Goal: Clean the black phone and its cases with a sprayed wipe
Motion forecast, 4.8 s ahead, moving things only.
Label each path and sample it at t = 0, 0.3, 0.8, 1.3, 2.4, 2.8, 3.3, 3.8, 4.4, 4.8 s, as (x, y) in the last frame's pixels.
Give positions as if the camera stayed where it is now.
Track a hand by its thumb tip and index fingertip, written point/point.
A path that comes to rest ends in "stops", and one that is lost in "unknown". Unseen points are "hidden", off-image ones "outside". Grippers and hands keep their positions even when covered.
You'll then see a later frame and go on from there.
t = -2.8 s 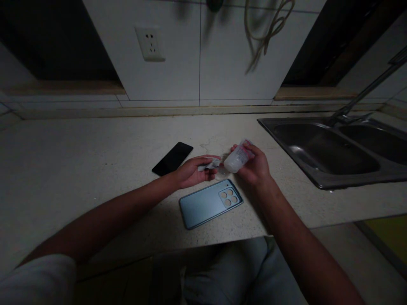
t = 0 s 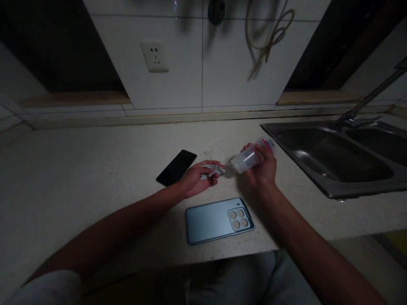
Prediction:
translucent squeeze tube with pink stripe: (251, 158) (247, 142) (232, 152) (232, 150) (236, 151) (239, 150) (239, 153) (239, 159) (238, 152) (242, 149)
small crumpled wipe: (214, 171) (209, 173) (210, 172) (209, 172) (209, 175) (210, 177) (211, 178) (213, 181) (215, 187) (215, 187)
left hand: (215, 171)/(219, 164) (214, 161)/(221, 165) (221, 166)/(216, 169) (212, 159)/(216, 164) (216, 160)/(220, 168) (217, 162)/(221, 171) (219, 165)/(218, 172) (222, 167)/(221, 175) (226, 175)/(229, 180) (226, 176)/(229, 181)
right hand: (255, 145)/(260, 145) (249, 133)/(256, 129) (228, 148)/(232, 142) (231, 144)/(231, 141) (247, 138)/(244, 139) (244, 138)/(245, 137) (224, 154)/(233, 147) (221, 163)/(233, 152) (226, 155)/(234, 148) (231, 150)/(239, 144)

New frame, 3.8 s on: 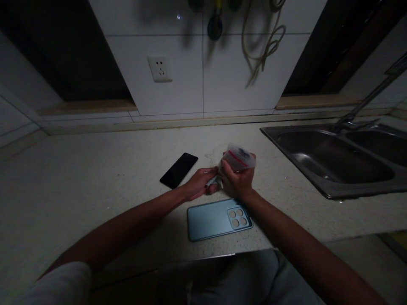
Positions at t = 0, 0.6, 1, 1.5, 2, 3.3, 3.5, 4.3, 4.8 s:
translucent squeeze tube with pink stripe: (237, 160) (236, 154) (240, 152) (241, 155) stops
small crumpled wipe: (214, 181) (215, 187) (215, 187) (216, 188) (213, 182) (211, 179) (212, 178) (221, 170) (222, 172)
left hand: (221, 168)/(221, 176) (225, 176)/(228, 181) (225, 177)/(229, 182) (227, 178)/(229, 182) (219, 168)/(223, 171) (215, 163)/(220, 171) (215, 163)/(221, 169) (231, 186)/(228, 194) (240, 227)/(242, 202)
right hand: (221, 164)/(232, 155) (225, 157)/(232, 150) (230, 152)/(238, 147) (235, 148)/(244, 142) (223, 168)/(219, 164) (211, 174)/(210, 176) (213, 174)/(211, 177) (222, 164)/(219, 165) (223, 163)/(220, 163)

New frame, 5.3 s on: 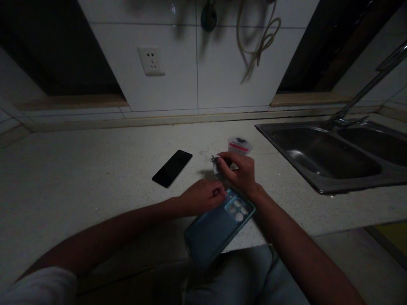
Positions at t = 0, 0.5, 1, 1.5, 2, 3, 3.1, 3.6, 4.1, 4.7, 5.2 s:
light blue phone case: (218, 227) (208, 211) (195, 193) (199, 192) (200, 191) (201, 194) stops
left hand: (226, 196)/(222, 200) (219, 178)/(214, 180) (204, 162)/(208, 171) (205, 162)/(210, 168) (206, 161)/(211, 167) (209, 163)/(214, 172) stops

